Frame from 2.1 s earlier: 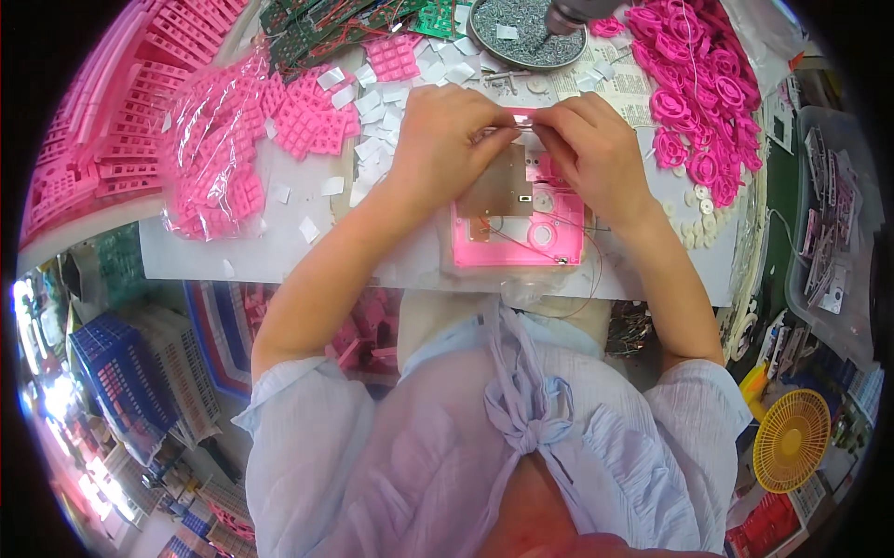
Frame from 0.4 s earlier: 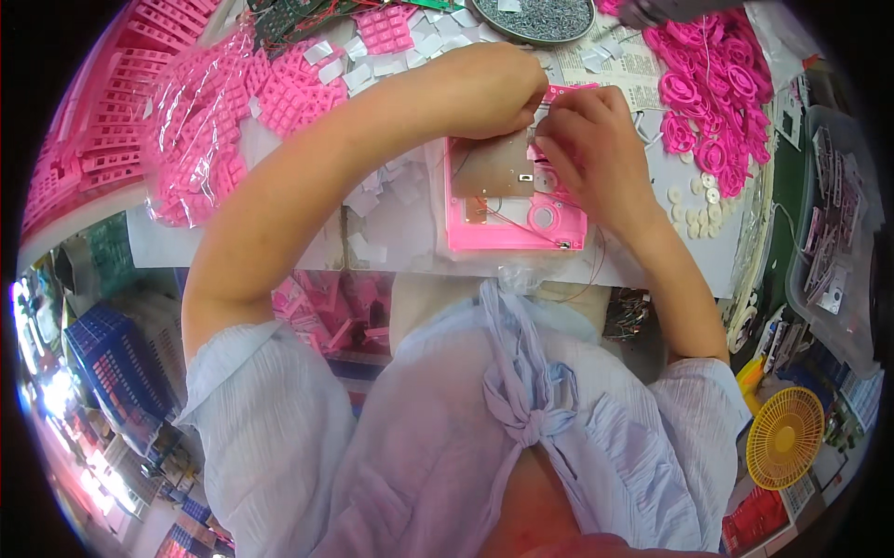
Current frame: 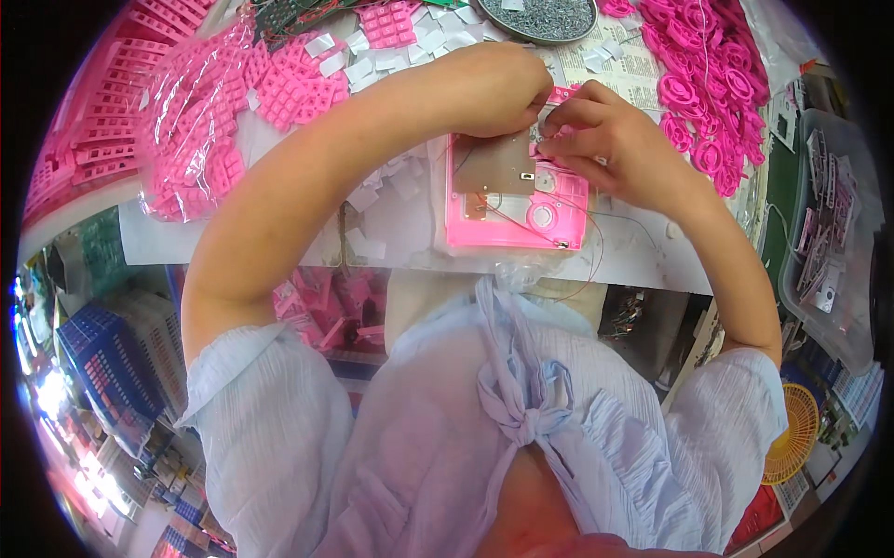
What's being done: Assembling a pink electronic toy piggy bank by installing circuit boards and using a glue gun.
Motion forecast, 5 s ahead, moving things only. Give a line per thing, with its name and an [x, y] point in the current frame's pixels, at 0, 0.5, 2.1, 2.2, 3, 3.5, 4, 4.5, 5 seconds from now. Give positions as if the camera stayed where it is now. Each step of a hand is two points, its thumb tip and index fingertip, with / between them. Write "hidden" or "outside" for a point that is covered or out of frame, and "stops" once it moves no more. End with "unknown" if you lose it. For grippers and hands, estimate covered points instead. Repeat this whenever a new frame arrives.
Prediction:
black plastic mechanism: hidden hidden hidden hidden hidden outside [636, 143] [556, 175] [522, 151]
small switch with thin wires: hidden hidden [527, 113] [525, 114] [520, 121] [522, 121] [494, 111] [495, 109] [513, 128]
left hand: [528, 113]/[517, 107] [525, 109]/[514, 104] [506, 116]/[507, 100] [503, 114]/[503, 99] [511, 134]/[509, 123] [502, 135]/[504, 124] [482, 118]/[480, 105] [477, 119]/[476, 104] [488, 127]/[491, 117]
right hand: [566, 165]/[548, 150] [547, 173]/[541, 140] [536, 128]/[534, 120] [535, 125]/[534, 117] [544, 160]/[526, 118] outside [640, 146]/[625, 104] [564, 218]/[584, 162] [543, 177]/[534, 121]

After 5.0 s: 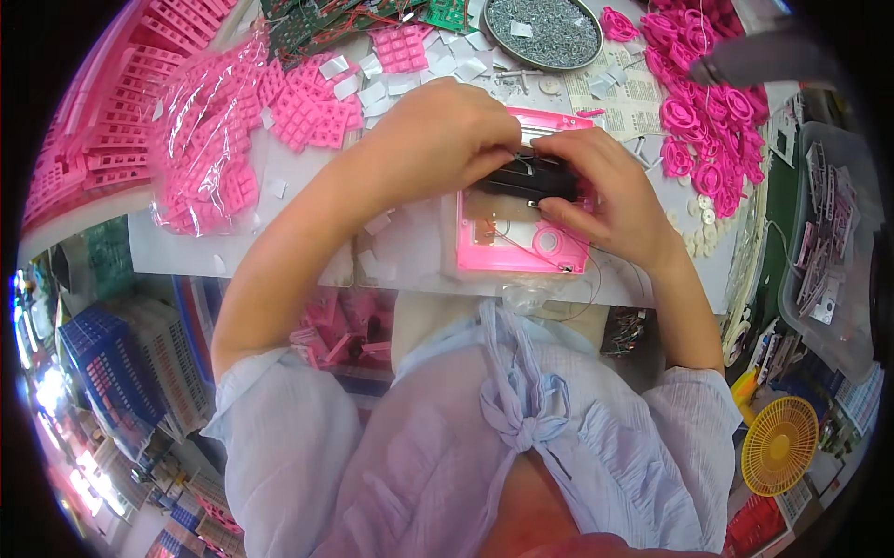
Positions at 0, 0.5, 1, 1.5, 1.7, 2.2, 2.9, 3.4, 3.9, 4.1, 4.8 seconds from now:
small switch with thin wires: [522, 156] [518, 157] [522, 157] [532, 157] [534, 158] [540, 159] [536, 162] [535, 158] hidden hidden hidden
left hand: [499, 155]/[502, 145] [491, 178]/[505, 156] [503, 164]/[500, 157] [514, 160]/[502, 152] [515, 160]/[505, 153] [521, 163]/[513, 154] [516, 161]/[512, 152] [521, 158]/[514, 158] [524, 162]/[507, 156] [524, 162]/[511, 150] [529, 161]/[522, 152]
right hand: [551, 204]/[543, 151] [549, 207]/[538, 160] [546, 206]/[535, 161] [556, 207]/[535, 169] [559, 208]/[539, 170] [564, 208]/[565, 193] [564, 211]/[557, 165] [560, 209]/[549, 165] [562, 205]/[548, 168] [564, 209]/[553, 176] [568, 207]/[557, 180]

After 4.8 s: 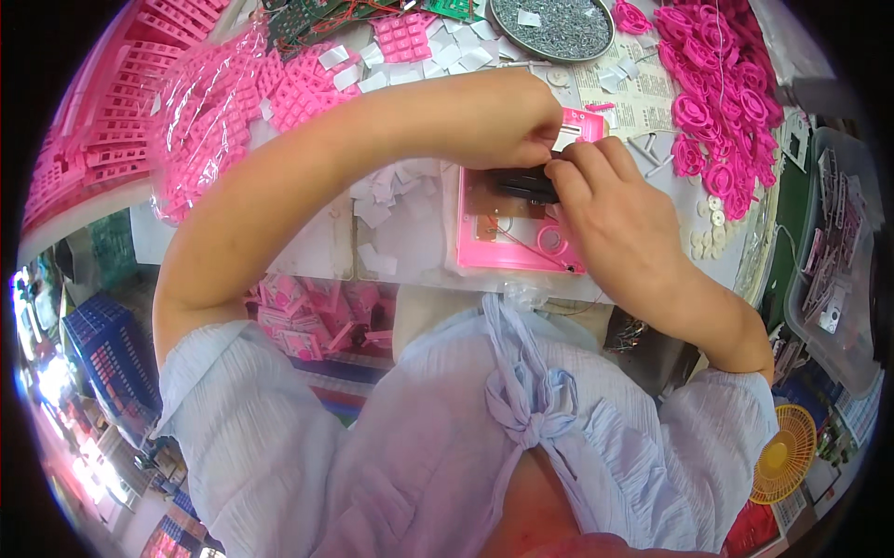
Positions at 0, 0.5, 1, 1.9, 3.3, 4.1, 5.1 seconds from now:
small switch with thin wires: hidden hidden [532, 147] hidden [532, 153] [523, 130] [525, 136]
left hand: [534, 155]/[527, 145] [527, 156]/[518, 144] [512, 148]/[505, 140] [521, 158]/[509, 154] [508, 150]/[503, 145] [500, 132]/[497, 126] [505, 138]/[502, 133]
right hand: [573, 204]/[562, 176] [573, 208]/[569, 163] [557, 201]/[554, 144] [555, 205]/[540, 166] [561, 183]/[562, 146] [544, 167]/[547, 137] [546, 177]/[550, 142]

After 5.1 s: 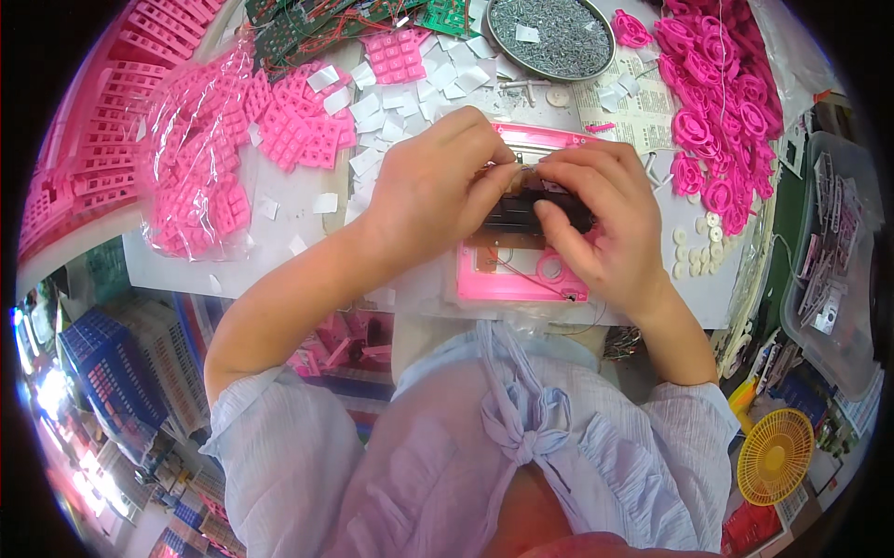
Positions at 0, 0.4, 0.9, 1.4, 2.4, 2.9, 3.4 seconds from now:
small switch with thin wires: [527, 165] [524, 163] [535, 184] hidden hidden hidden hidden
left hand: [506, 166]/[503, 161] [502, 164]/[502, 160] [508, 188]/[510, 178] [502, 202]/[502, 194] [517, 183]/[506, 177] [546, 67]/[526, 64] [562, 19]/[550, 17]
right hand: [547, 207]/[553, 171] [550, 208]/[558, 171] [558, 236]/[562, 179] [558, 237]/[544, 193] [561, 239]/[540, 198] [783, 167]/[803, 148] unknown

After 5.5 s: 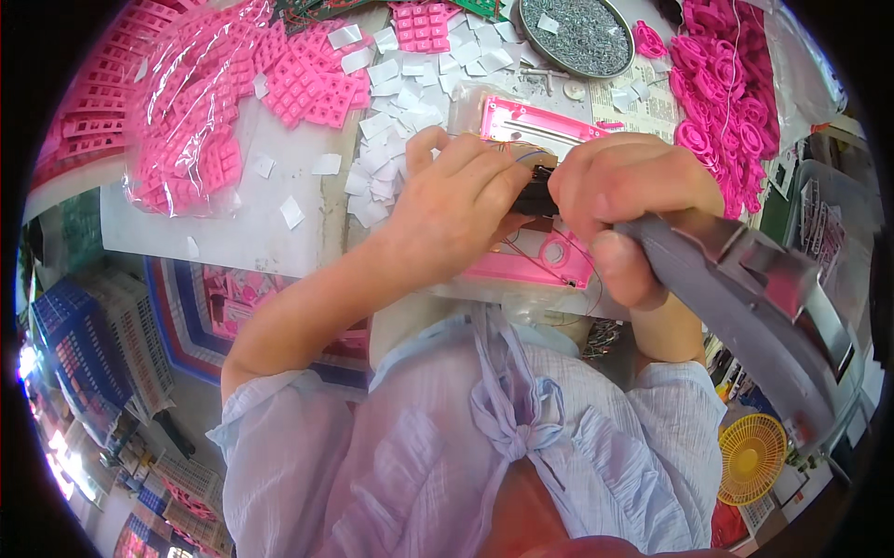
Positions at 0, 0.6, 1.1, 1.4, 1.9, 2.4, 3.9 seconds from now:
pink panel with brown circuit board: [531, 209] [531, 209] [531, 209] [531, 209] [531, 209] [531, 209] [310, 312]
black plastic mechanism: [534, 197] [566, 145] [564, 131] [572, 137] [588, 136] [588, 136] [264, 242]
gray electric screwdriver: [726, 286] [771, 39] [771, 39] [771, 39] [771, 39] [803, 155] [795, 73]
left hand: [512, 222]/[525, 177] [505, 201]/[495, 120] [519, 201]/[524, 129] [516, 197]/[525, 132] [588, 30]/[576, 31] [599, 102]/[602, 91] [244, 277]/[239, 237]
right hand: [587, 266]/[589, 170] [592, 158]/[589, 137] [580, 159]/[588, 123] [574, 159]/[576, 123] [749, 89]/[696, 24] [775, 126]/[769, 43] [687, 168]/[692, 156]

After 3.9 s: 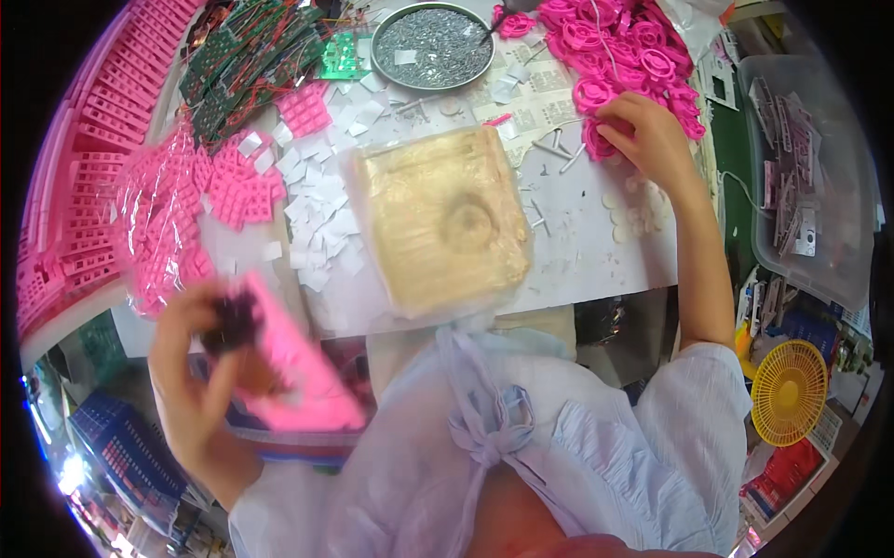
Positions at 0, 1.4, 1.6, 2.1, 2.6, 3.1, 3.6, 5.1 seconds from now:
magenta round plastic knob: [603, 137] [475, 224] [470, 225] [467, 225] [464, 225] hidden hidden hidden
pink front panel with cutouts: hidden hidden hidden [441, 226] [369, 182] [527, 121] [398, 168] [396, 195]
printed Hello Kitty card: hidden hidden hidden hidden [771, 183] [611, 223] [361, 190] [395, 217]
right hand: [604, 126]/[606, 112] [530, 200]/[522, 186] [498, 240]/[483, 214] [496, 282]/[462, 247] [760, 189]/[773, 180] [668, 209]/[638, 126] [425, 196]/[420, 121] [443, 225]/[401, 147]

